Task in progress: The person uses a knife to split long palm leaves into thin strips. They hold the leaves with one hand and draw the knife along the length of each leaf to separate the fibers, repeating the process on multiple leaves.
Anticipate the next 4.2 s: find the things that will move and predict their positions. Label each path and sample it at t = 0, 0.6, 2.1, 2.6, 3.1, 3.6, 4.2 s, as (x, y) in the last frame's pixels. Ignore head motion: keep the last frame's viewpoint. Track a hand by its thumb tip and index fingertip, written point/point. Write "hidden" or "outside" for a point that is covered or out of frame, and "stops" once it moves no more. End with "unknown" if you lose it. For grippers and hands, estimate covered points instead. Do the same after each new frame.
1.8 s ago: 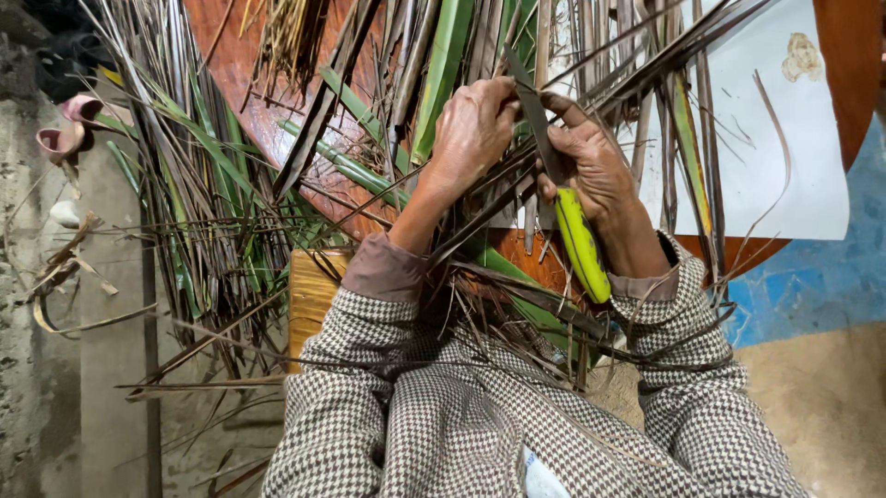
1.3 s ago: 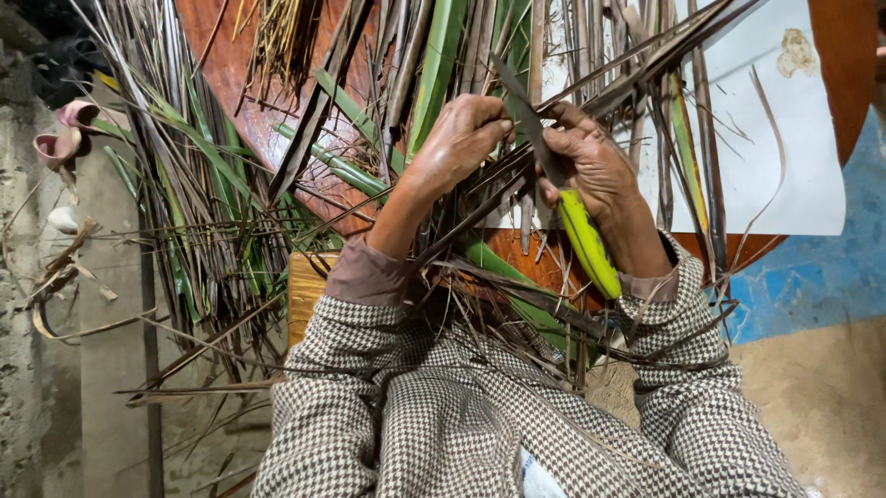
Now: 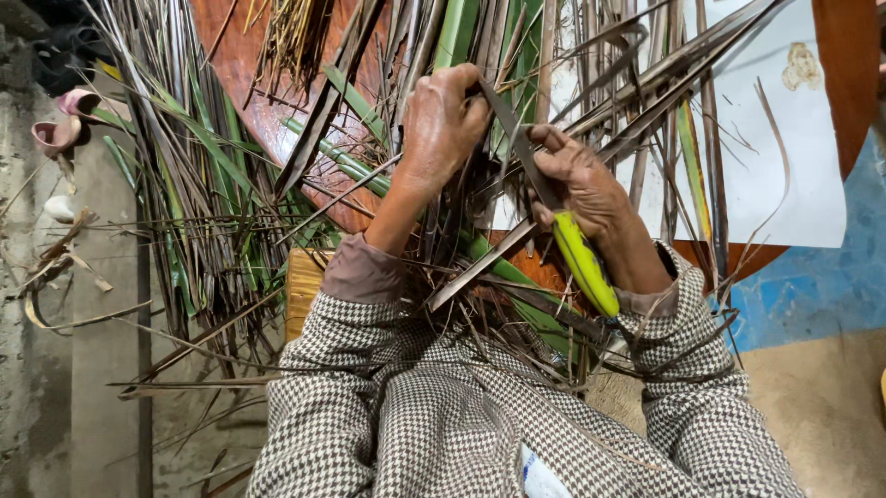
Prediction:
knife with lime-green handle: (552, 203) (558, 201) (585, 187) (598, 174) (547, 208) (600, 178) (637, 154)
thin dried palm leaf strip: (496, 90) (510, 86) (512, 147) (475, 169) (507, 138) (474, 166) (467, 150)
left hand: (473, 91)/(481, 88) (494, 104)/(503, 102) (507, 151)/(511, 153) (471, 173)/(470, 181) (496, 145)/(500, 156) (463, 167)/(463, 172) (454, 156)/(452, 156)
right hand: (532, 160)/(530, 138) (541, 155)/(531, 124) (574, 130)/(570, 117) (597, 116)/(582, 100) (533, 157)/(528, 140) (589, 116)/(588, 138) (655, 92)/(643, 117)

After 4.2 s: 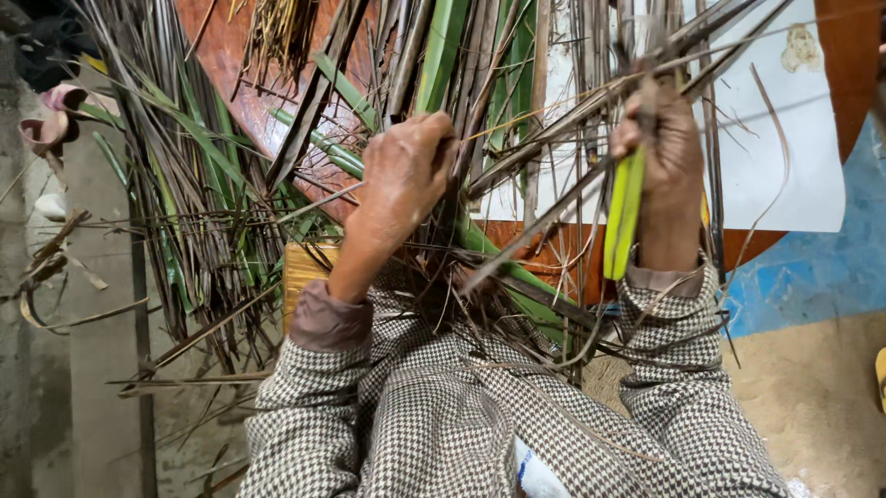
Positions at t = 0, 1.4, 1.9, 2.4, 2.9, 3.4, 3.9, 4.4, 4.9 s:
knife with lime-green handle: (635, 141) (568, 168) (568, 177) (573, 180) (601, 166) (591, 171) (563, 189) (589, 172) (576, 172)
thin dried palm leaf strip: (462, 140) (524, 110) (533, 105) (522, 115) (494, 154) (481, 146) (513, 129) (479, 162) (470, 152)
left hand: (449, 147)/(448, 146) (514, 110)/(508, 118) (529, 103)/(520, 121) (521, 126)/(517, 138) (484, 158)/(486, 171) (475, 144)/(472, 144) (494, 143)/(505, 132) (466, 169)/(473, 167) (452, 163)/(460, 157)
right hand: (655, 77)/(642, 103) (567, 116)/(558, 98) (557, 126)/(549, 105) (557, 129)/(552, 114) (593, 113)/(587, 102) (576, 109)/(564, 94) (547, 137)/(541, 122) (581, 117)/(572, 104) (576, 120)/(567, 109)

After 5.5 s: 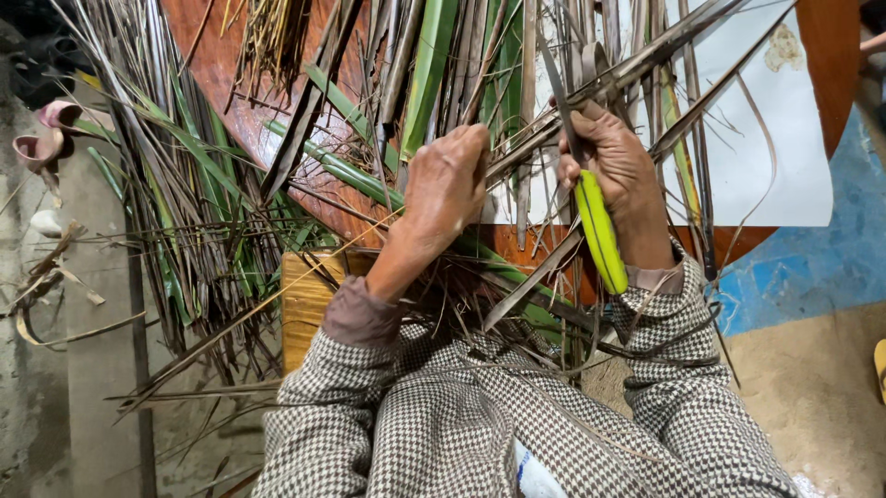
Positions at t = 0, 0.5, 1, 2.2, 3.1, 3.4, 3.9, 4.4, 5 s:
knife with lime-green handle: (581, 167) (602, 158) (545, 197) (594, 165) (581, 174) (588, 168) (596, 164) (546, 204) (576, 177)
thin dried palm leaf strip: (490, 149) (436, 194) (487, 152) (420, 193) (478, 177) (471, 182) (467, 174) (486, 161) (465, 190)
left hand: (473, 162)/(482, 157) (430, 194)/(422, 196) (477, 144)/(479, 154) (412, 200)/(413, 211) (472, 180)/(469, 188) (464, 192)/(464, 192) (461, 176)/(457, 179) (467, 174)/(473, 157) (453, 196)/(458, 197)
right hand: (573, 116)/(569, 114) (591, 102)/(582, 100) (530, 147)/(526, 130) (581, 113)/(575, 96) (566, 125)/(562, 107) (577, 115)/(574, 101) (588, 109)/(576, 89) (526, 154)/(513, 138) (557, 125)/(548, 111)

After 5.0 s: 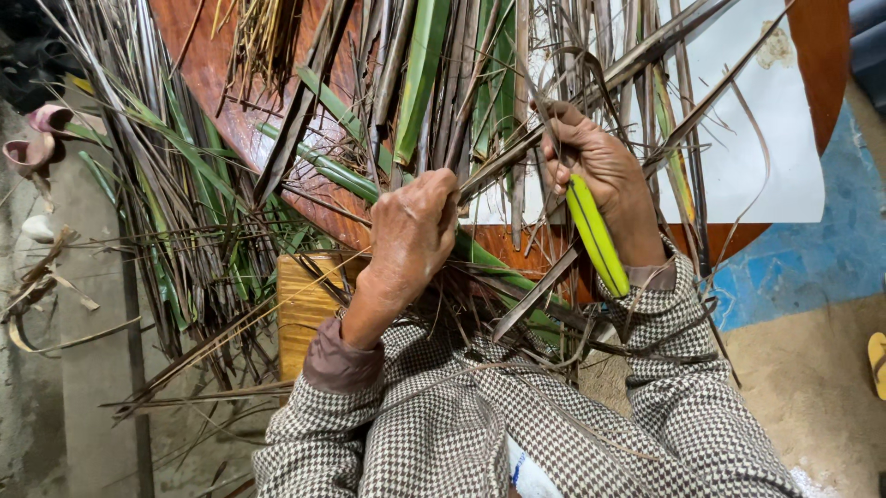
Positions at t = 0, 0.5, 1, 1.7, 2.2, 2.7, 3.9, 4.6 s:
knife with lime-green handle: (569, 176) (588, 167) (549, 210) (551, 201) (561, 179) (597, 153) (544, 203) (575, 178)
thin dried palm leaf strip: (458, 191) (428, 183) (435, 151) (451, 184) (426, 210) (395, 231) (419, 222) (387, 250)
left hand: (447, 197)/(451, 198) (425, 190)/(426, 194) (428, 159)/(427, 163) (441, 189)/(444, 198) (413, 219)/(420, 225) (388, 235)/(387, 247) (413, 234)/(411, 239) (379, 258)/(382, 263)
right hand: (549, 124)/(540, 110) (576, 112)/(567, 105) (536, 168)/(518, 153) (529, 154)/(509, 134) (547, 127)/(532, 110) (586, 102)/(576, 86) (525, 156)/(514, 144) (562, 129)/(557, 122)

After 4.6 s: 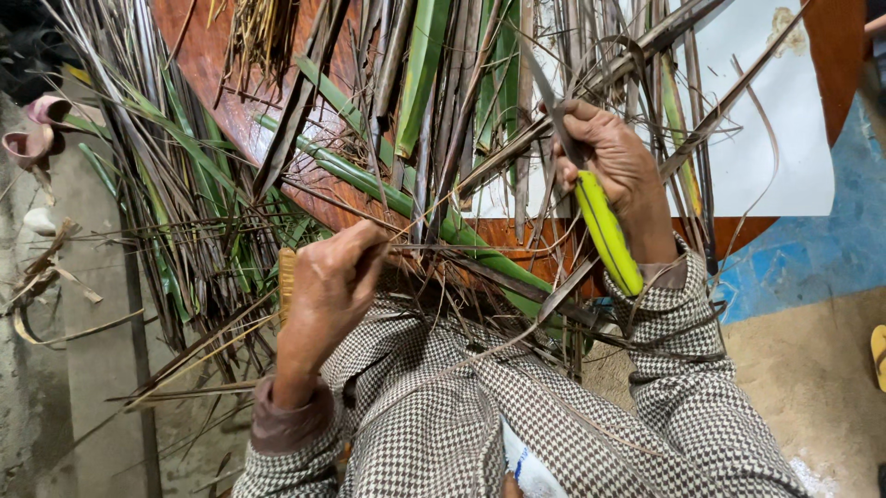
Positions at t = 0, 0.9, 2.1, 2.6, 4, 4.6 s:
knife with lime-green handle: (580, 169) (585, 153) (576, 149) (572, 145) (564, 152) (595, 141)
thin dried palm leaf strip: (389, 242) (463, 179) (550, 99) (551, 90) (546, 90) (544, 95)
left hand: (380, 250)/(383, 256) (466, 192)/(450, 180) (570, 83)/(581, 91) (552, 58)/(571, 84) (555, 98)/(573, 96) (542, 95)/(544, 98)
right hand: (567, 119)/(562, 111) (580, 108)/(566, 93) (574, 104)/(567, 78) (572, 95)/(567, 65) (540, 142)/(556, 83) (580, 134)/(549, 78)

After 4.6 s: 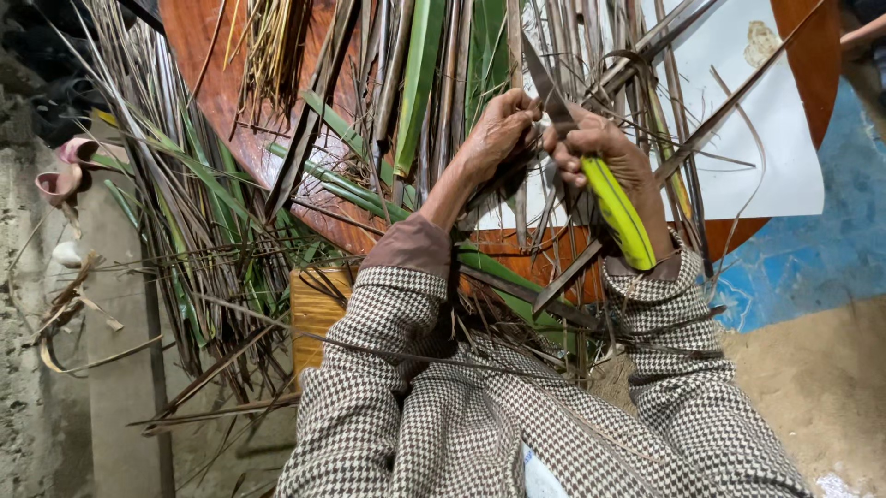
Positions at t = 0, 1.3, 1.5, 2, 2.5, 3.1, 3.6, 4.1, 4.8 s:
knife with lime-green handle: (583, 151) (614, 123) (586, 147) (578, 158) (576, 161) (571, 159) (579, 146) (587, 144) (577, 149)
thin dried palm leaf strip: (533, 111) (537, 131) (531, 121) (530, 117) (529, 114) (531, 119) (533, 128) (534, 118) (533, 119)
left hand: (533, 112)/(534, 114) (532, 127)/(532, 138) (530, 117)/(531, 130) (529, 114)/(537, 125) (532, 106)/(538, 121) (528, 117)/(529, 130) (531, 127)/(519, 136) (534, 120)/(525, 130) (530, 113)/(534, 134)
right hand: (567, 145)/(536, 95) (600, 99)/(617, 67) (561, 130)/(542, 108) (554, 144)/(532, 105) (556, 151)/(527, 106) (557, 129)/(538, 103) (574, 115)/(566, 95) (583, 103)/(577, 84) (571, 111)/(567, 86)

